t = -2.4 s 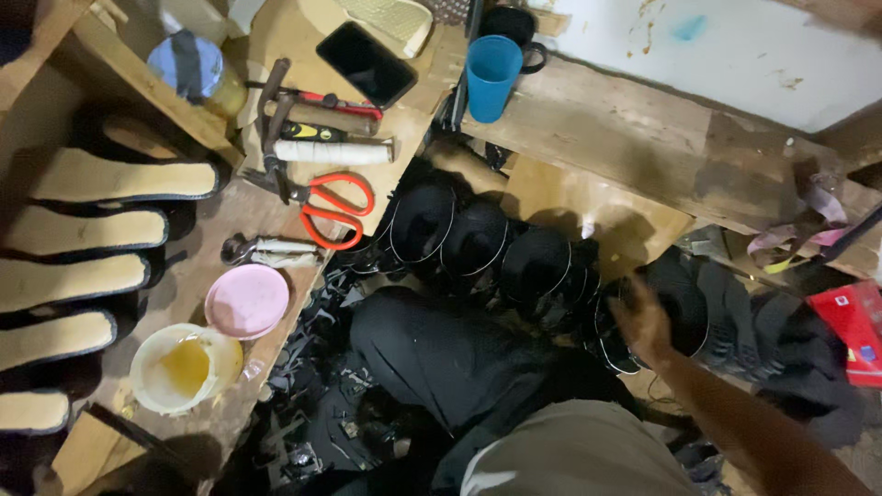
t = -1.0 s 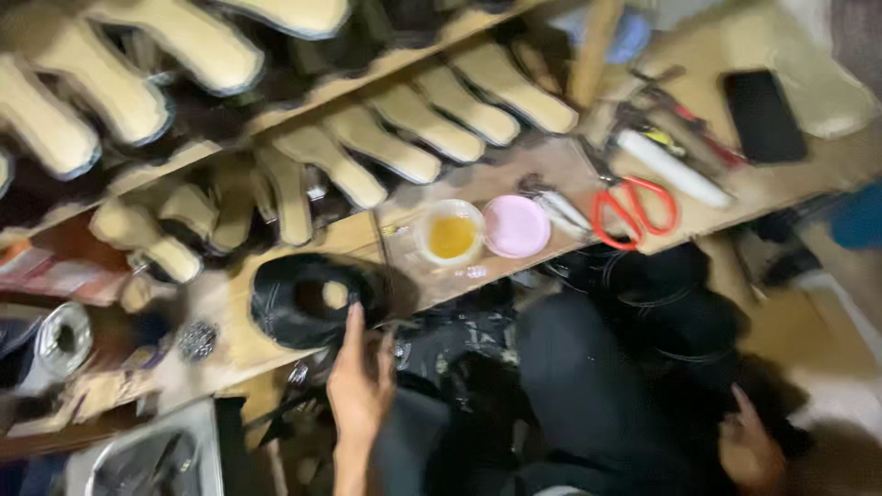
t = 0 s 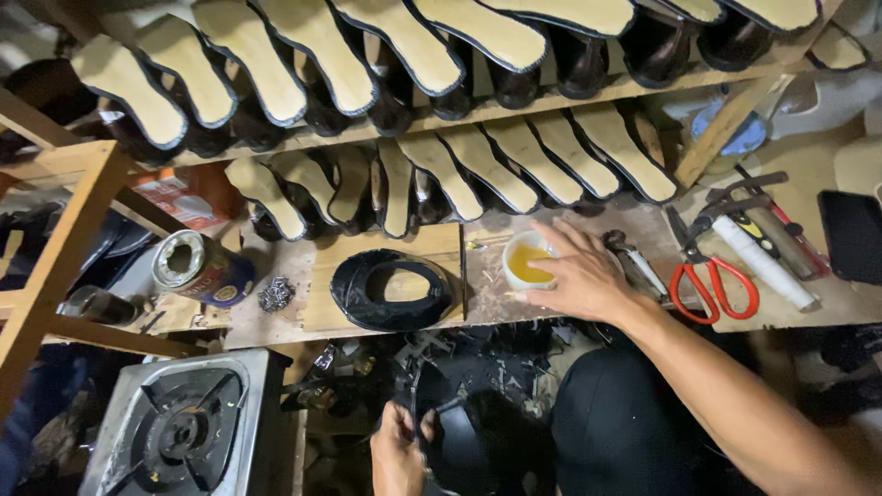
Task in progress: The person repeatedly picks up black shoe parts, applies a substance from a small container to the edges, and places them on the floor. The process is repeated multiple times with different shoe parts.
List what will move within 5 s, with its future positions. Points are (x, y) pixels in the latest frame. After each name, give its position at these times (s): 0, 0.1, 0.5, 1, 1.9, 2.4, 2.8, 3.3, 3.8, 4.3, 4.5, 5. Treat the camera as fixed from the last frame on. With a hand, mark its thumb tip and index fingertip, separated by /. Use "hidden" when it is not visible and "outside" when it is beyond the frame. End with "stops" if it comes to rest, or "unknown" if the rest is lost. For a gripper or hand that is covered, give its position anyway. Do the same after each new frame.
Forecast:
black leather shoe upper: (452, 427) (465, 433) (457, 425) (501, 391) (525, 371) (518, 387) (515, 378) (485, 379) (481, 364) (479, 352) (481, 352) (451, 381)
left hand: (428, 413)/(410, 423) (427, 410)/(411, 413) (446, 399)/(453, 390) (506, 339)/(515, 327) (521, 293)/(524, 283) (522, 310)/(534, 309) (503, 293)/(517, 290) (509, 365)/(521, 367) (501, 348)/(520, 349) (503, 332)/(521, 332) (502, 327)/(517, 327) (500, 367)/(476, 400)
right hand: (524, 304)/(531, 265) (517, 305)/(522, 260) (547, 298)/(567, 291) (562, 348)/(530, 332) (565, 341)/(560, 303) (578, 347)/(555, 340) (572, 369)/(561, 359) (537, 305)/(542, 280) (554, 349)/(521, 328) (564, 365)/(542, 359) (567, 364)/(549, 361) (526, 306)/(528, 276)

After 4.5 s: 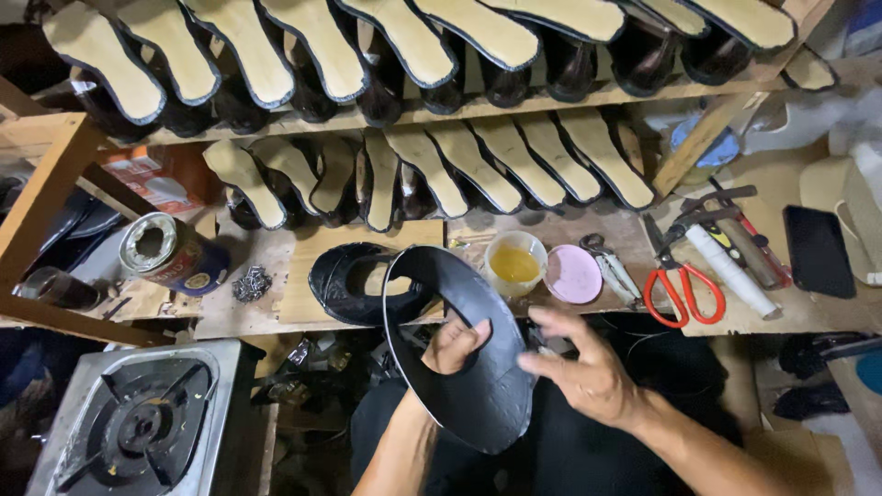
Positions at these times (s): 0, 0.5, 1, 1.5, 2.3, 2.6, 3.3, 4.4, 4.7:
black leather shoe upper: (459, 349) (428, 377) (414, 379) (426, 375) (433, 386) (443, 401) (413, 378) (431, 371) (426, 372)
left hand: (481, 324)/(496, 326) (478, 364)/(453, 396) (466, 364)/(479, 364) (479, 360)/(492, 353) (489, 367)/(502, 360) (499, 396)/(509, 394) (470, 357)/(476, 356) (485, 341)/(496, 335) (476, 323)/(490, 327)
right hand: (543, 363)/(526, 359) (505, 305)/(509, 275) (526, 316)/(533, 312) (543, 359)/(520, 353) (547, 354)/(531, 359) (532, 341)/(509, 346) (502, 296)/(515, 268) (548, 362)/(530, 341) (540, 368)/(524, 352)

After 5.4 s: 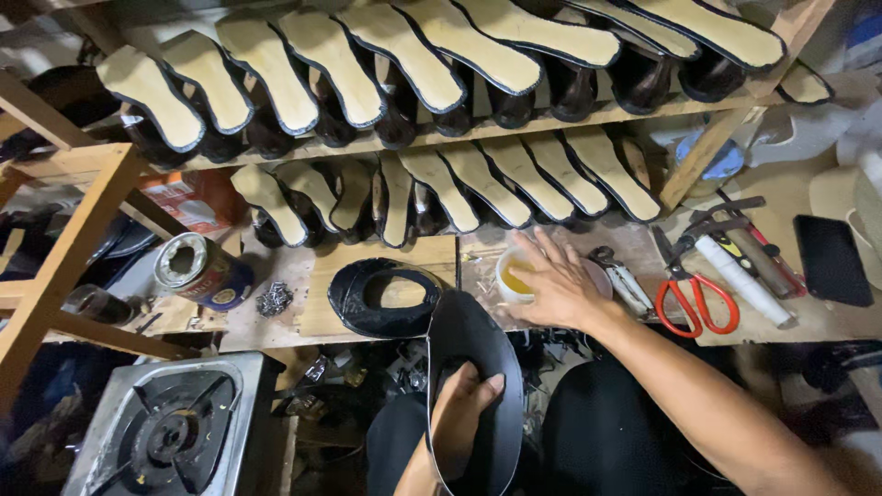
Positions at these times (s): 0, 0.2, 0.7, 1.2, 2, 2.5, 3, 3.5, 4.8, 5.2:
black leather shoe upper: (475, 390) (471, 392) (490, 382) (476, 369) (505, 363) (510, 363) (451, 374) (728, 412) hidden hidden
left hand: (498, 382)/(485, 396) (489, 372)/(484, 386) (517, 367)/(516, 384) (500, 347)/(498, 364) (505, 368)/(515, 372) (512, 373)/(523, 374) (503, 371)/(512, 375) (470, 360)/(476, 352) (430, 337)/(412, 283) (433, 318)/(420, 292)
right hand: (512, 313)/(515, 279) (520, 310)/(531, 293) (557, 351)/(528, 329) (552, 379)/(531, 379) (558, 376)/(536, 362) (550, 395)/(554, 385) (538, 466)/(568, 379) outside/(877, 469) (690, 275)/(683, 278) (650, 357)/(657, 352)

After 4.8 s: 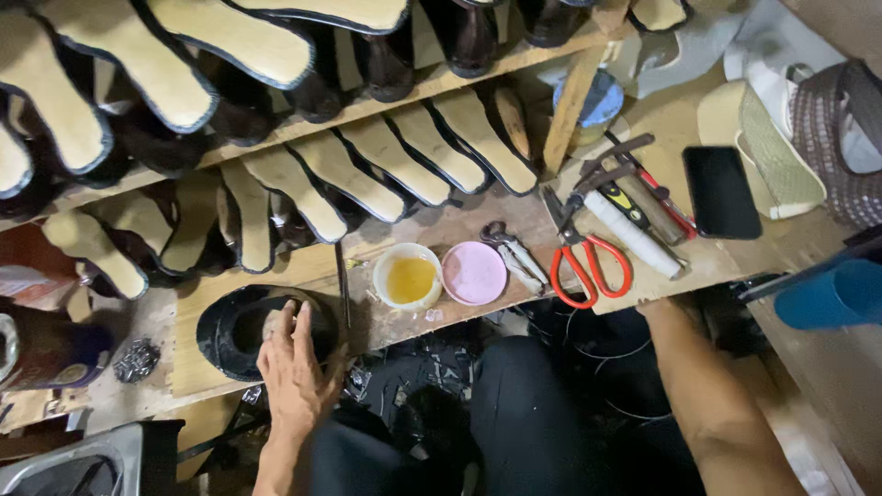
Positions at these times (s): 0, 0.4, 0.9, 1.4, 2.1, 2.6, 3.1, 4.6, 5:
black leather shoe upper: (265, 332) (265, 331) (246, 257) (389, 429) (375, 437) (405, 442) (408, 434) (356, 428) (349, 423)
left hand: (342, 352)/(303, 303) (334, 337)/(310, 315) (306, 373)/(300, 357) (346, 415)/(341, 411) (374, 379)/(388, 370) (399, 367)/(404, 354) (406, 354)/(412, 341) (387, 393)/(406, 386) (391, 379)/(412, 375)
right hand: (599, 223)/(596, 225) (571, 316)/(582, 305) (567, 347)/(567, 320) (434, 304)/(437, 264) (453, 379)/(425, 362) (460, 369)/(419, 368) (445, 374)/(427, 345) (434, 331)/(432, 321) (448, 393)/(416, 392)

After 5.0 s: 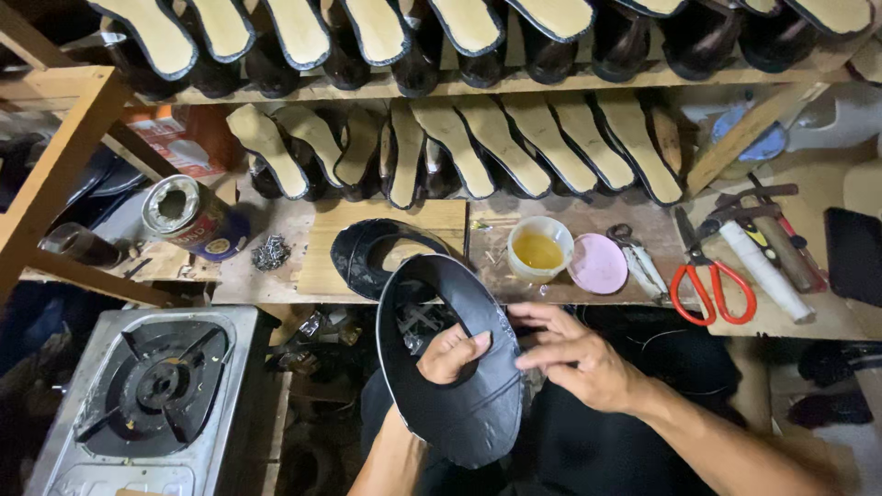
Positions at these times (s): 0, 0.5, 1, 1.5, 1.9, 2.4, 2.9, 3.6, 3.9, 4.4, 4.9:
black leather shoe upper: (451, 360) (452, 343) (430, 361) (444, 354) (429, 349) (420, 358) (448, 366) (440, 371) (450, 376) (466, 373) (484, 356)
left hand: (487, 336)/(505, 340) (480, 327)/(496, 326) (475, 358)/(485, 367) (490, 355)/(504, 362) (480, 331)/(494, 343) (467, 315)/(485, 337) (499, 364)/(513, 370) (475, 352)/(465, 360) (486, 352)/(482, 363) (496, 348)/(494, 367) (507, 345)/(519, 350)
right hand: (538, 365)/(513, 353) (532, 366)/(518, 335) (524, 290)/(532, 258) (544, 362)/(518, 345) (546, 355)/(526, 345) (535, 377)/(516, 372) (550, 328)/(524, 333) (525, 283)/(538, 256) (543, 335)/(528, 322) (539, 348)/(520, 339) (539, 350)/(532, 323)

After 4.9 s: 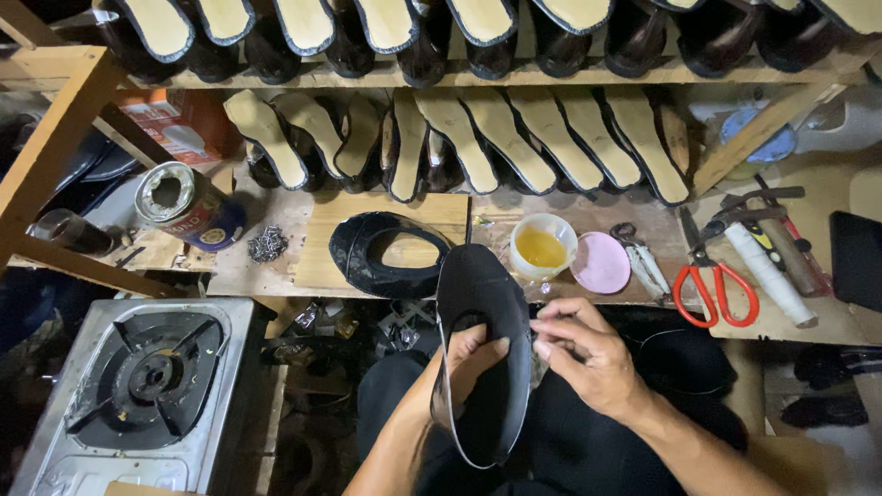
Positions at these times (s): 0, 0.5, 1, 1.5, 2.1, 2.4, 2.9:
black leather shoe upper: (484, 354) (473, 335) (483, 330) (489, 353) (435, 340) (458, 340) (674, 325)
left hand: (507, 343)/(519, 348) (500, 324)/(506, 328) (490, 315)/(502, 324) (510, 339)/(527, 338) (462, 306)/(476, 305) (496, 320)/(495, 325) (432, 272)/(423, 247)
right hand: (539, 349)/(532, 322) (541, 374)/(521, 365) (536, 424)/(526, 411) (548, 347)/(532, 338) (523, 434)/(557, 349) (543, 424)/(586, 349) (758, 432)/(838, 395)

